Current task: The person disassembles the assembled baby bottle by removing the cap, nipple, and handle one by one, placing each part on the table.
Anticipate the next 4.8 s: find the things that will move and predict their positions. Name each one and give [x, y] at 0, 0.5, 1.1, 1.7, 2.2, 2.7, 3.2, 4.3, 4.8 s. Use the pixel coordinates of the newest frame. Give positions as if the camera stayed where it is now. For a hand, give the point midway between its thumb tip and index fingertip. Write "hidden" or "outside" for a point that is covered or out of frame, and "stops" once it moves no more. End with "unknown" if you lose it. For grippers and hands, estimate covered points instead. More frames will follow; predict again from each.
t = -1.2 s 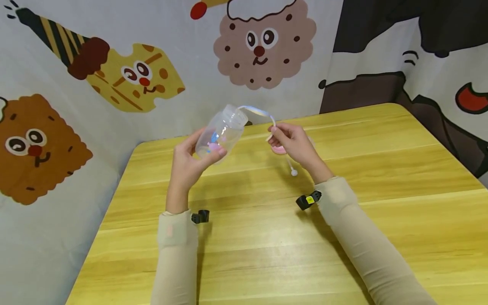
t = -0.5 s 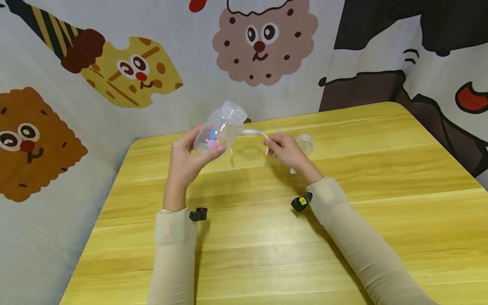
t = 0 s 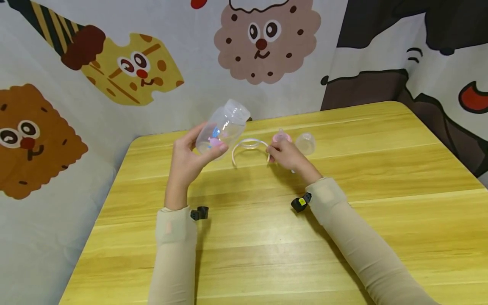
clear baby bottle body: [224, 127] [225, 127] [226, 127] [221, 126] [211, 124] [204, 124] [199, 127] [202, 135] [202, 142]
left hand: [221, 135] [222, 135] [223, 135] [219, 134] [212, 131] [207, 131] [203, 129] [205, 136] [204, 142]
right hand: [270, 153] [271, 154] [271, 153] [278, 132] [289, 115] [292, 114] stops

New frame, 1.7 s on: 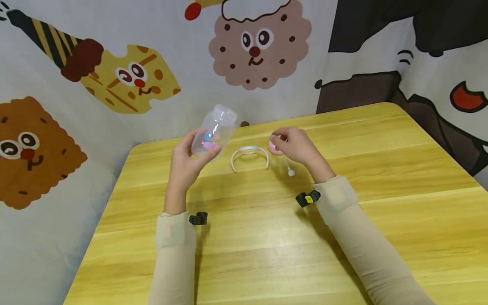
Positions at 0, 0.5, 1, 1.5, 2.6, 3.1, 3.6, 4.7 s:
clear baby bottle body: [215, 131] [206, 130] [199, 130] [194, 133] [198, 141] [199, 148] [199, 154] [200, 157]
left hand: [215, 139] [208, 137] [203, 136] [199, 135] [201, 142] [201, 148] [201, 154] [188, 141]
right hand: [272, 136] [282, 119] [285, 118] [285, 117] [285, 117] [286, 116] [286, 116] [290, 114]

